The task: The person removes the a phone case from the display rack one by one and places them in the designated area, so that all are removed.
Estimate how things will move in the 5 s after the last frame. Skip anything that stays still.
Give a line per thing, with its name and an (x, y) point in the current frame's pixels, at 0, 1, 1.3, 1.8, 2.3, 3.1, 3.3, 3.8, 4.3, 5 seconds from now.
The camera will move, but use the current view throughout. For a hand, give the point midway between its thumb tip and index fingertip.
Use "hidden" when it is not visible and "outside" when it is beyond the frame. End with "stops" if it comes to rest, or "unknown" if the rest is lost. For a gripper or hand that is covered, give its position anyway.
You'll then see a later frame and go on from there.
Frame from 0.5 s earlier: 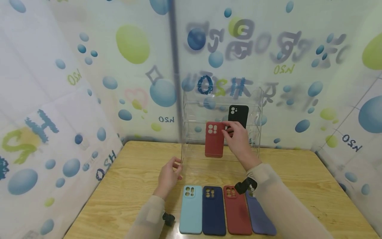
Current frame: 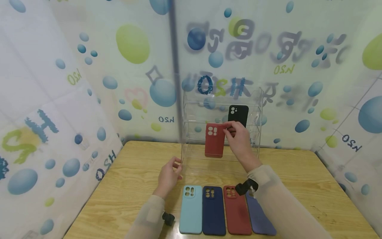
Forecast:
red phone case: (215, 140) (223, 137) (231, 143) (246, 155) (262, 165) (286, 187) (288, 193) (285, 202) (283, 207) (283, 209)
right hand: (220, 128) (232, 126) (240, 131) (256, 142) (272, 151) (292, 168) (294, 173) (288, 180) (283, 184) (281, 188)

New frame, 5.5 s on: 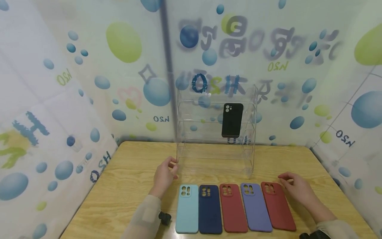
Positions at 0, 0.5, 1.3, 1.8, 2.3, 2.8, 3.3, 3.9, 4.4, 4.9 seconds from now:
black phone case: (232, 120) (232, 120) (232, 120) (232, 120) (232, 121) (232, 122) (233, 122) (236, 123) (246, 135) (265, 146)
right hand: (276, 178) (267, 155) (243, 119) (239, 106) (236, 107) (238, 108) (241, 110) (245, 112) (256, 124) (277, 134)

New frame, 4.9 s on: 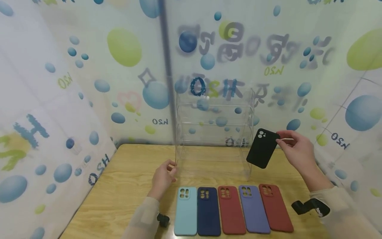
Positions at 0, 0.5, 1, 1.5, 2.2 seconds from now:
black phone case: (263, 148) (283, 165) (298, 184) (300, 198) (300, 211)
right hand: (274, 136) (293, 151) (307, 167) (304, 178) (296, 189)

